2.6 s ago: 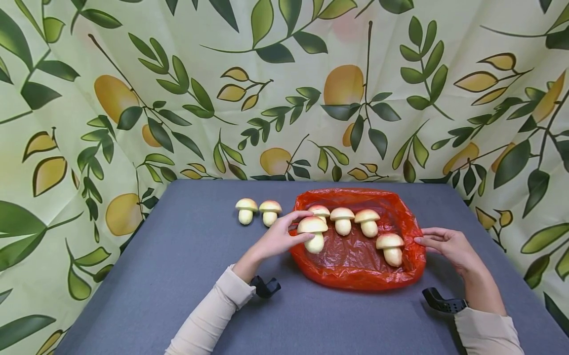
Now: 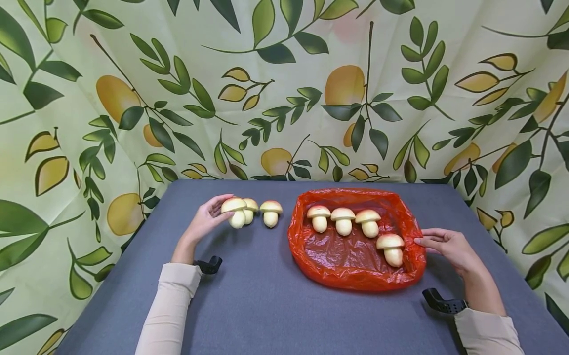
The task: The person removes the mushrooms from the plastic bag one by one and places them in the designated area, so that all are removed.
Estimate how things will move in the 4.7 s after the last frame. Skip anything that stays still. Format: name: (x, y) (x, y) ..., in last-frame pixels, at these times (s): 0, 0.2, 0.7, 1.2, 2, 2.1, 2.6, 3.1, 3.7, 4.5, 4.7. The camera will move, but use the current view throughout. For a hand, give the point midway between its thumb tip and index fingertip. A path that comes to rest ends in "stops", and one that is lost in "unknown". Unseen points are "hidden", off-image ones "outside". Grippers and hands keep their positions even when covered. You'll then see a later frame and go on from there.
toy mushroom: (235, 212) (232, 211) (229, 213) (226, 212) (224, 214) (224, 214) (224, 215) (224, 215) (224, 213) stops
left hand: (234, 205) (232, 205) (228, 206) stops

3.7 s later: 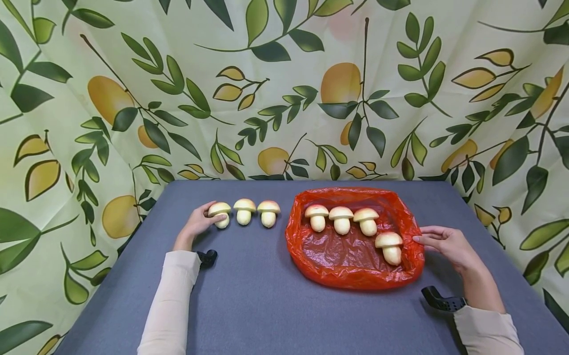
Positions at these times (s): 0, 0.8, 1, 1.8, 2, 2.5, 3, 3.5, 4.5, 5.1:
left hand: (221, 209) (220, 206) (221, 205) (220, 204) (219, 204) (215, 200) (220, 199) (231, 201) (264, 200) (287, 205)

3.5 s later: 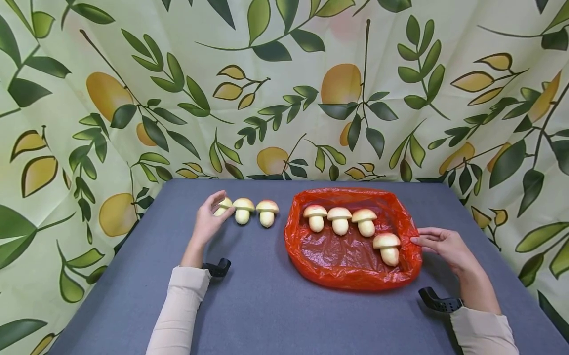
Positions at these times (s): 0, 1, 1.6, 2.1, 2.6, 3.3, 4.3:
left hand: (230, 200) (264, 199) (286, 205) (308, 214) (326, 223) (353, 234) (385, 242)

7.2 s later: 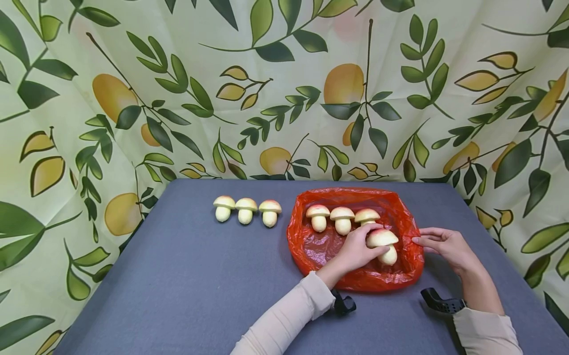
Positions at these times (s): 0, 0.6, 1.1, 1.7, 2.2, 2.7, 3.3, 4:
toy mushroom: (384, 246) (377, 250) (365, 251) (343, 257) (318, 252) (303, 246) (295, 245) (281, 238)
left hand: (392, 239) (383, 242) (370, 244) (349, 251) (322, 246) (306, 239) (299, 238) (284, 231)

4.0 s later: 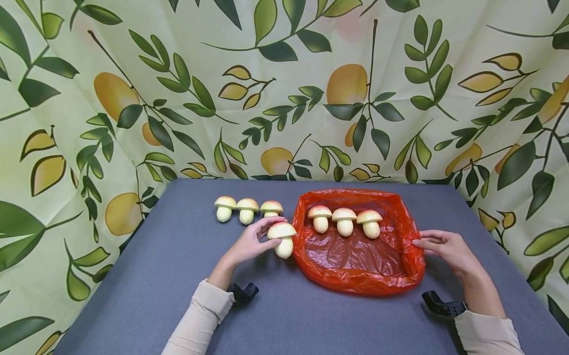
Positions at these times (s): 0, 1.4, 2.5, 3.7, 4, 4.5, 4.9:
toy mushroom: (283, 239) (268, 244) (267, 236) stops
left hand: (286, 232) (272, 237) (267, 229) (266, 225) (276, 224) (304, 226) (324, 229)

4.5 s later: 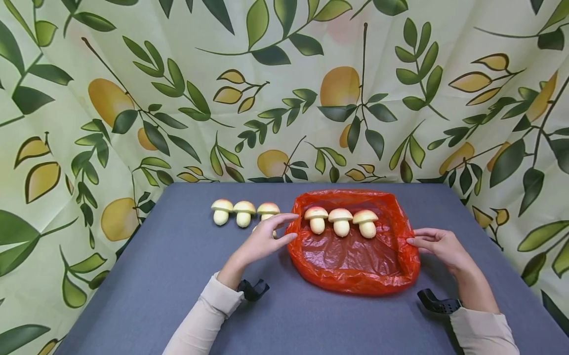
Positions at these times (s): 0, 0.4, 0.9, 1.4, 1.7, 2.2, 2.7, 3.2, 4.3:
toy mushroom: (317, 219) (317, 219) (317, 219) (317, 219) (319, 222) (326, 238) (328, 246) (328, 248) (331, 244)
left hand: (300, 227) (320, 229) (334, 229) (332, 227) (331, 228) (337, 241) (336, 248) (335, 250) (337, 246)

